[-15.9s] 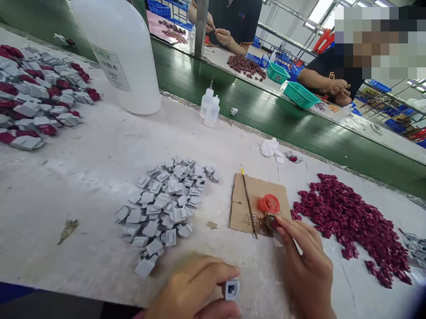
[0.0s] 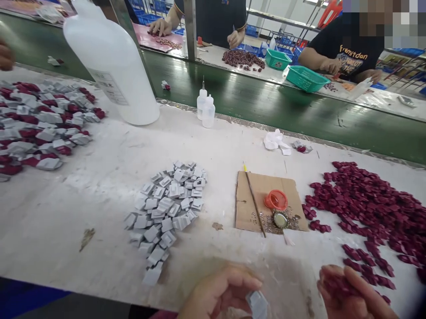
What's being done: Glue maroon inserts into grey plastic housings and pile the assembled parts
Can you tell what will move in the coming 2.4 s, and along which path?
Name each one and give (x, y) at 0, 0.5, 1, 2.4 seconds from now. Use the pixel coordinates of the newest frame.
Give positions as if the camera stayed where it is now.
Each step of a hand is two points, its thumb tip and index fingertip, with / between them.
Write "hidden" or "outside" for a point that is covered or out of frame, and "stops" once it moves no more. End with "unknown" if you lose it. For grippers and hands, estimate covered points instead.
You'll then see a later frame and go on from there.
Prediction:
maroon plastic insert: hidden (291, 220) (282, 219) (262, 274)

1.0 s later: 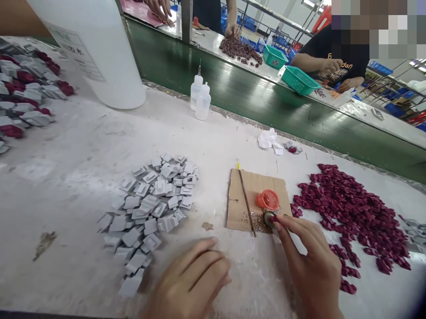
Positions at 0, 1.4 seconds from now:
maroon plastic insert: (273, 219) (252, 275)
left hand: (219, 278)/(231, 269) (226, 277)/(245, 261)
right hand: (279, 226)/(278, 220) (263, 282)/(256, 272)

